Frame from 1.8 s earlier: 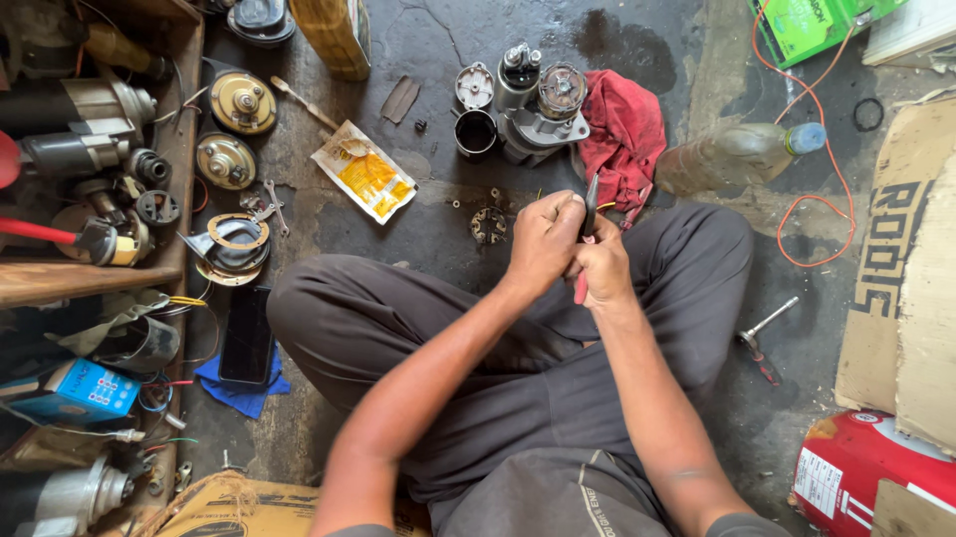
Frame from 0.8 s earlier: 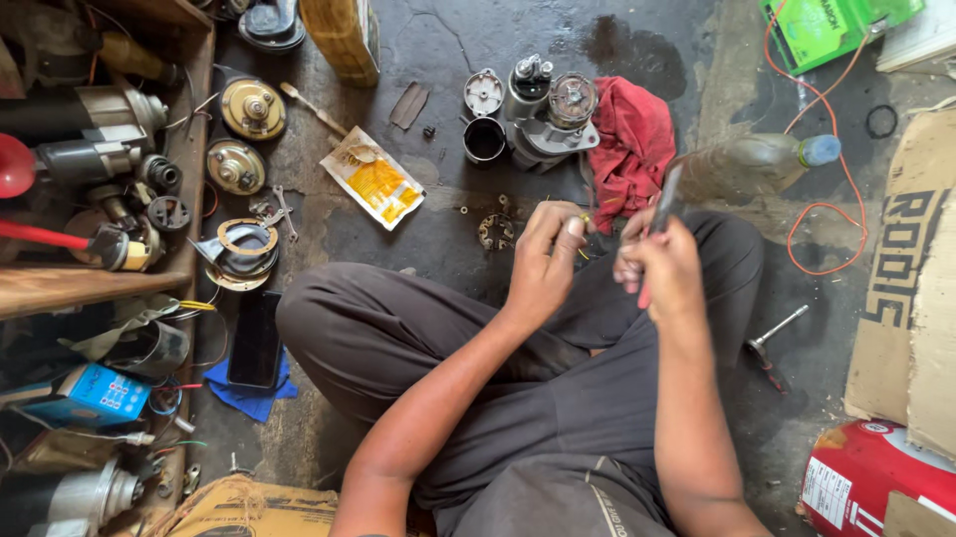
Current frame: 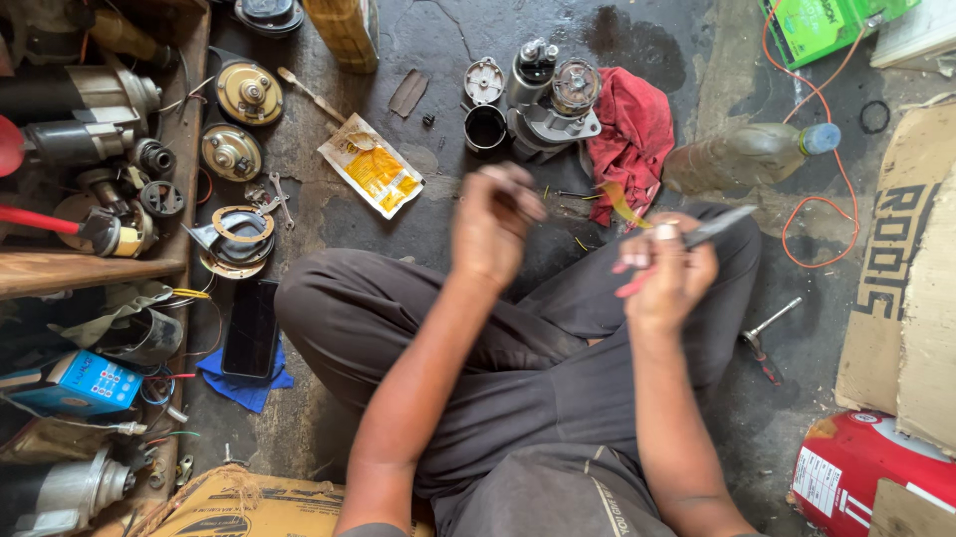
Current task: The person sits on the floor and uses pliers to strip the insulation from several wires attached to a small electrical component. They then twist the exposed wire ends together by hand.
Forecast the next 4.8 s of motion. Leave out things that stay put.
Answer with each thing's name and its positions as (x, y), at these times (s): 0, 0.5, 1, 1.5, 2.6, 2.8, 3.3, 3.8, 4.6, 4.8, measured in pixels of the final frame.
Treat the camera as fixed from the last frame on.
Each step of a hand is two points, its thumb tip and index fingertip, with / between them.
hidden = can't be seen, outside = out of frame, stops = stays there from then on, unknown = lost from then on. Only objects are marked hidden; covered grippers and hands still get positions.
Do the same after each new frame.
pink-handled needle-nose pliers: (681, 248) (629, 258) (621, 240) (615, 242) (618, 257) (613, 260) (617, 243) (589, 260) stops
short yellow wire: (623, 206) (611, 225) (585, 192) (603, 227) hidden hidden (592, 214) (581, 229) (572, 227) (576, 235)
left hand: (499, 175)/(513, 187) (591, 220)/(608, 218) (573, 203)/(572, 196) (599, 235)/(595, 226) (606, 243)/(596, 246) (602, 233)/(602, 253) (540, 199)/(540, 218) (566, 207)/(590, 207) (567, 225)/(574, 255) (569, 226)/(573, 256)
right hand: (666, 227)/(660, 225) (620, 242)/(610, 234) (612, 276)/(638, 242) (608, 299)/(599, 247) (595, 273)/(606, 238) (592, 261)/(587, 258) (593, 268)/(603, 249) (565, 276)/(575, 264) (557, 274)/(559, 253) (561, 275)/(566, 252)

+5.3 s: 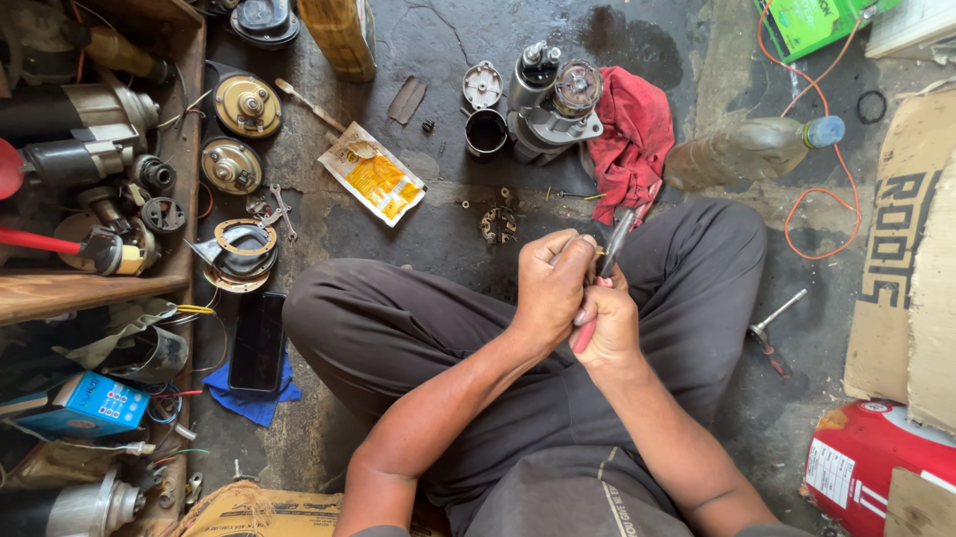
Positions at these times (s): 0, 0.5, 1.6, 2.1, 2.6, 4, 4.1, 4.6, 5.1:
pink-handled needle-nose pliers: (603, 274) (645, 260) (610, 260) (605, 252) (594, 256) (579, 228) (582, 213) (601, 218) (625, 224)
short yellow wire: (597, 252) (520, 222) (593, 211) (612, 226) (610, 234) hidden hidden hidden (557, 201)
left hand: (588, 241)/(585, 275) (510, 197)/(501, 223) (572, 217)/(568, 239) (585, 230)/(580, 251) (583, 223)/(588, 255) (565, 178)/(566, 198) (565, 172)/(567, 198) (565, 167)/(559, 188) (522, 171)/(533, 189)
right hand: (581, 307)/(591, 272) (625, 271)/(625, 254) (599, 316)/(586, 282) (595, 294)/(588, 266) (571, 264)/(574, 235) (580, 187)/(562, 175) (579, 173)/(565, 157) (559, 144)/(556, 133) (582, 223)/(581, 224)

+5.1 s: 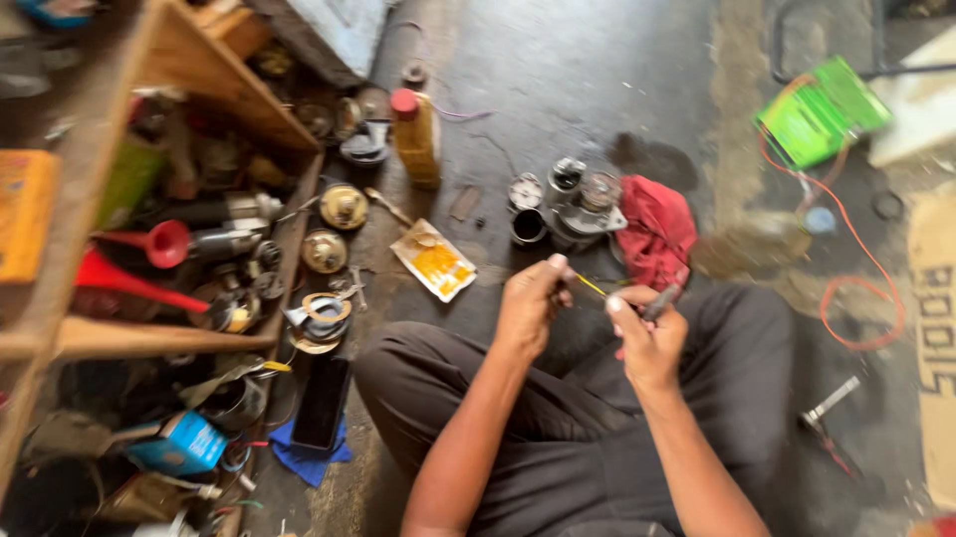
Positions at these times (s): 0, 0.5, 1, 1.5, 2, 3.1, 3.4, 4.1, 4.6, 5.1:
pink-handled needle-nose pliers: (654, 306) (661, 321) (622, 331) (648, 335) (652, 323) (628, 330) (611, 331) (623, 324) (626, 323) (601, 333)
short yellow wire: (590, 285) (612, 274) (595, 268) (605, 275) (629, 305) (617, 302) (622, 301) (608, 299) (613, 292) (607, 301)
left hand: (559, 259)/(569, 275) (603, 291)/(616, 282) (592, 281)/(600, 280) (599, 286)/(597, 280) (618, 307)/(607, 319) (599, 290)/(618, 301) (605, 304)/(609, 288) (597, 288)/(609, 285) (594, 293)/(596, 302) (588, 304)/(597, 298)
right hand: (614, 304)/(614, 306) (631, 302)/(629, 301) (613, 372)/(611, 312) (649, 390)/(622, 340) (645, 376)/(639, 355) (608, 368)/(615, 337) (588, 357)/(590, 335) (598, 363)/(601, 344) (611, 355)/(615, 343) (584, 366)/(583, 342)

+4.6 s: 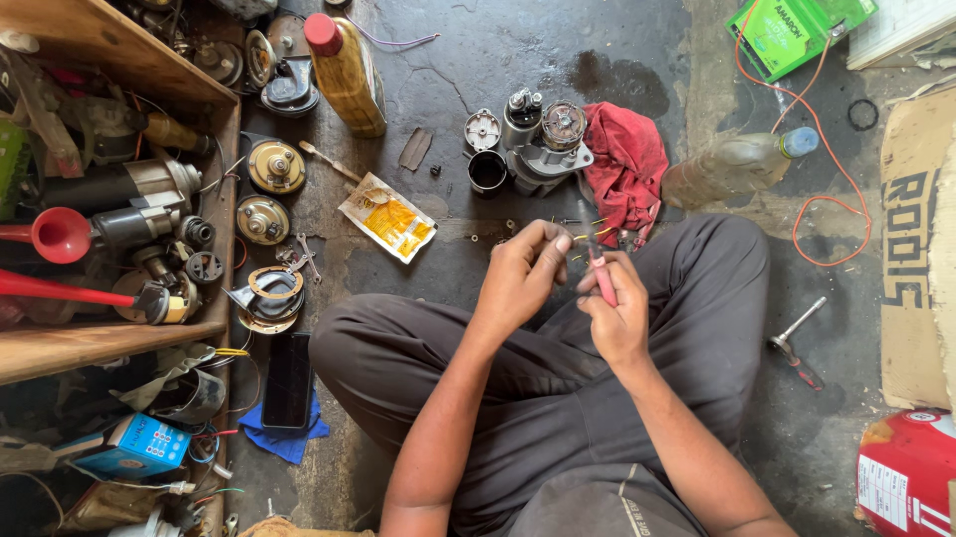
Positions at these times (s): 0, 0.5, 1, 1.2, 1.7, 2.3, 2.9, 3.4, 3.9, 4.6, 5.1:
pink-handled needle-nose pliers: (599, 265) (574, 278) (592, 264) (593, 266) (587, 281) (571, 275) (558, 287) (567, 285) (583, 282) (591, 292) (590, 283)
short yellow wire: (584, 236) (578, 247) (577, 237) (584, 244) (574, 268) (582, 256) (562, 258) (570, 258) (591, 255) (567, 280) (600, 255)
left hand: (564, 239)/(566, 247) (558, 251)/(567, 244) (567, 247)/(565, 217) (575, 256)/(567, 250) (565, 251)/(554, 279) (558, 254)/(569, 258) (526, 253)/(524, 272) (546, 247)/(536, 262) (573, 277)/(559, 271) (553, 287)/(545, 310) (576, 264)/(577, 235)
right hand: (585, 300)/(588, 288) (559, 313)/(556, 289) (572, 304)/(570, 286) (581, 310)/(575, 278) (566, 301)/(572, 272) (549, 287)/(555, 285) (545, 306)/(540, 294) (542, 292)/(545, 289) (582, 283)/(566, 280) (569, 319)/(570, 299) (570, 286)/(566, 284)

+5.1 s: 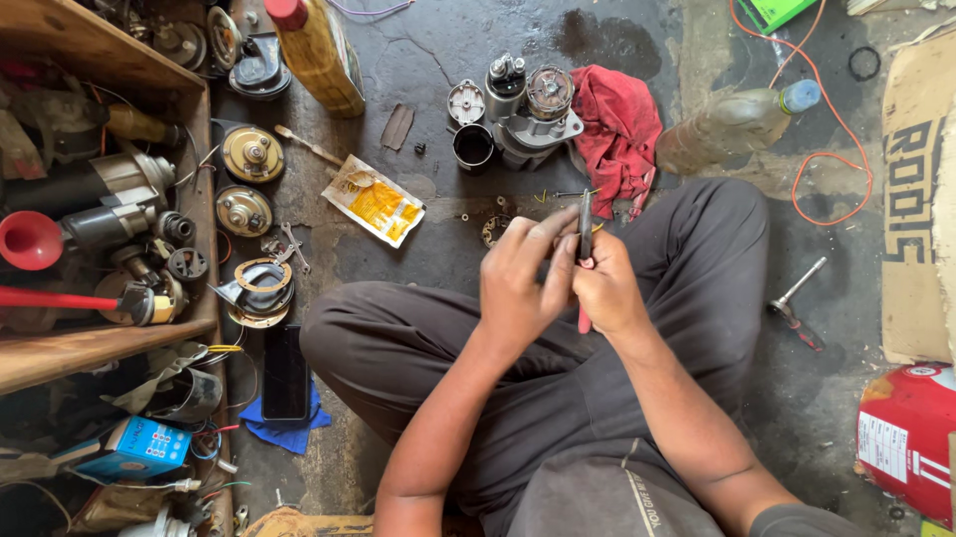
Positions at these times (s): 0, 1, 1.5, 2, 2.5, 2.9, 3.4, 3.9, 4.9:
pink-handled needle-nose pliers: (586, 257) (585, 256) (570, 268) (570, 267) (580, 265) (600, 295) (603, 275) (679, 273) (642, 251)
short yellow wire: (595, 228) (598, 228) (561, 249) (577, 236) (586, 236) (580, 287) (561, 213) (575, 218) (580, 229)
left hand: (569, 239)/(569, 209) (569, 238)/(563, 227) (543, 260)/(537, 274) (551, 241)/(534, 273) (555, 241)/(533, 254) (569, 277)/(590, 268) (535, 210)/(528, 206) (554, 219)/(544, 211) (576, 243)/(573, 240)
right hand: (565, 261)/(561, 259) (574, 250)/(563, 240) (551, 284)/(553, 274) (548, 273)/(539, 258) (560, 273)/(554, 256) (593, 330)/(589, 311) (597, 292)/(583, 261) (645, 262)/(676, 246) (648, 252)/(671, 240)

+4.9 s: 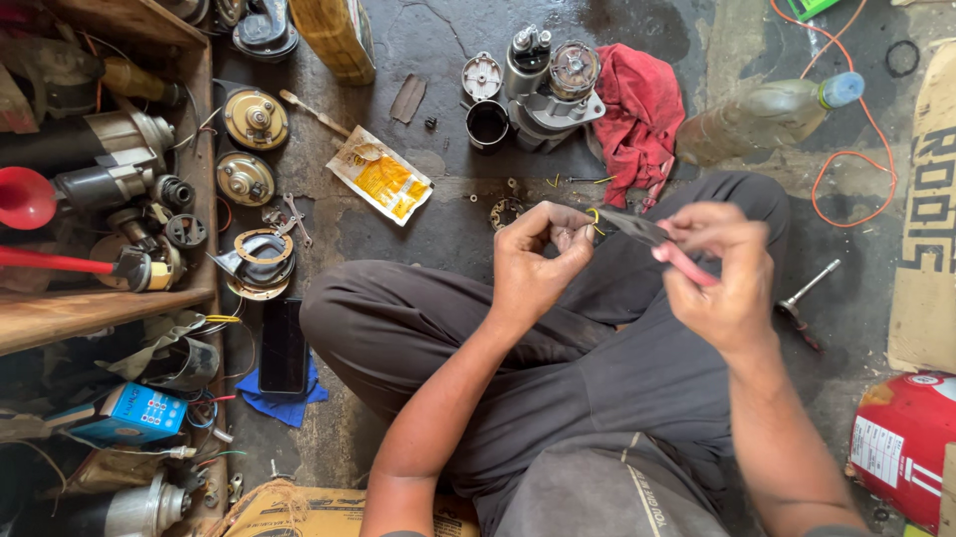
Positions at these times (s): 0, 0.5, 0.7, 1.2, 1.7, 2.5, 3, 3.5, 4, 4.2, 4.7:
pink-handled needle-nose pliers: (659, 245) (679, 251) (679, 251) (684, 258) (638, 276) (584, 278) (584, 277) (593, 275) (597, 271) (599, 264) (598, 254)
short yellow wire: (595, 218) (602, 234) (601, 233) (600, 236) (589, 272) (566, 248) (571, 240) (587, 240) (596, 246) (595, 225) (600, 223)
left hand: (588, 232)/(586, 229) (598, 249)/(595, 245) (598, 252)/(594, 249) (607, 259)/(603, 257) (573, 249)/(572, 271) (539, 231)/(540, 245) (539, 231)/(532, 247) (557, 249)/(551, 256) (566, 274)/(562, 278) (568, 283)/(566, 287) (573, 298)/(570, 304)
right hand: (664, 246)/(690, 235) (702, 250)/(697, 246) (703, 253)/(697, 246) (702, 263)/(702, 255) (645, 276)/(656, 282) (579, 329)/(587, 303) (575, 332)/(578, 293) (586, 330)/(592, 282) (589, 331)/(591, 283) (590, 324)/(595, 275) (594, 316)/(598, 267)

